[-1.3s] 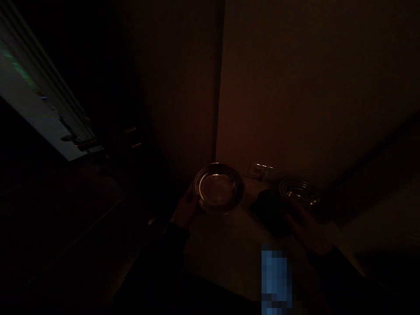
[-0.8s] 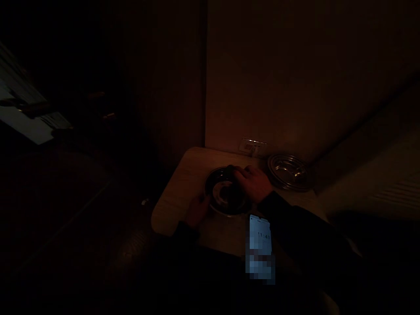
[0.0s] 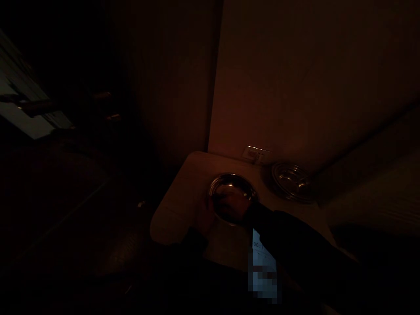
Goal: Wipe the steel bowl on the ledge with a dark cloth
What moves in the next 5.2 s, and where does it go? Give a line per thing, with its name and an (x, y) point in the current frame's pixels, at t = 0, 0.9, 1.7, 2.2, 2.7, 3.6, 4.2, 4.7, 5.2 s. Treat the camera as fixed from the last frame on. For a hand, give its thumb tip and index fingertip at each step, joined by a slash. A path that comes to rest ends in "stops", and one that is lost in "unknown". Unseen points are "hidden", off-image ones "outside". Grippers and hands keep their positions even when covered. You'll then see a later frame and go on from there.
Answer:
dark cloth: (224, 210) (228, 185) (223, 187) (225, 189) (230, 199) (213, 181) (218, 197) (230, 212) (231, 206)
left hand: (209, 194)/(212, 189) (209, 193)/(209, 185) (210, 192)/(211, 184) (210, 191)/(212, 184) (211, 190)/(213, 183) (217, 194)/(215, 187) (203, 184)/(218, 190) (215, 192)/(217, 189) (209, 188)/(210, 183)
right hand: (220, 208)/(215, 205) (228, 188)/(225, 182) (227, 191)/(222, 185) (227, 190)/(223, 185) (230, 199)/(224, 194) (212, 180)/(210, 177) (214, 194)/(211, 186) (239, 224)/(233, 222) (243, 221)/(230, 217)

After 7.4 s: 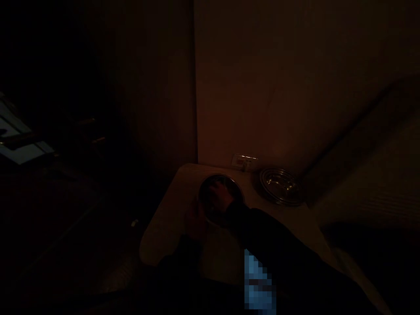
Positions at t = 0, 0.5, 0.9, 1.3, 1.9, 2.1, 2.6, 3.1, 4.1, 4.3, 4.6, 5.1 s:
dark cloth: (211, 194) (210, 217) (219, 217) (222, 214) (215, 214) (230, 208) (220, 213) (224, 209) (216, 199) (222, 191) (226, 213) (216, 207)
left hand: (199, 200)/(199, 195) (197, 201)/(198, 195) (204, 193)/(208, 190) (206, 194)/(206, 191) (201, 200)/(198, 193) (204, 199)/(201, 191) (205, 199)/(202, 191) (211, 201)/(204, 195) (208, 200)/(204, 187) (207, 201)/(202, 189) (203, 202)/(198, 192) (202, 201)/(199, 191)
right hand: (214, 194)/(208, 189) (219, 231)/(214, 227) (228, 232)/(219, 227) (228, 224)/(219, 219) (223, 227)/(215, 222) (233, 228)/(225, 225) (227, 228)/(219, 224) (225, 225)/(217, 219) (217, 199)/(210, 192) (218, 191)/(215, 187) (227, 221)/(224, 221) (215, 218)/(209, 218)

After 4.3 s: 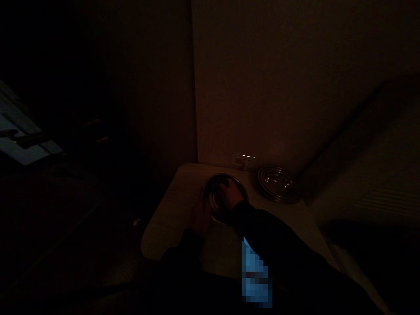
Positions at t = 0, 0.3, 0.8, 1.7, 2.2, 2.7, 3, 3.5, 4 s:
dark cloth: (221, 189) (226, 210) (215, 205) (222, 211) (216, 215) (220, 208) (230, 204) (227, 211) (221, 213)
left hand: (206, 199)/(202, 187) (203, 199)/(198, 190) (201, 199)/(198, 189) (198, 197)/(195, 188) (201, 192)/(200, 183) (206, 199)/(199, 193) (201, 199)/(199, 189) (206, 196)/(203, 184) (206, 195)/(202, 182)
right hand: (218, 189)/(215, 185) (227, 218)/(223, 218) (214, 215)/(209, 215) (225, 226)/(213, 224) (224, 228)/(217, 226) (221, 218)/(213, 213) (233, 219)/(226, 218) (231, 223)/(223, 219) (221, 221)/(212, 217)

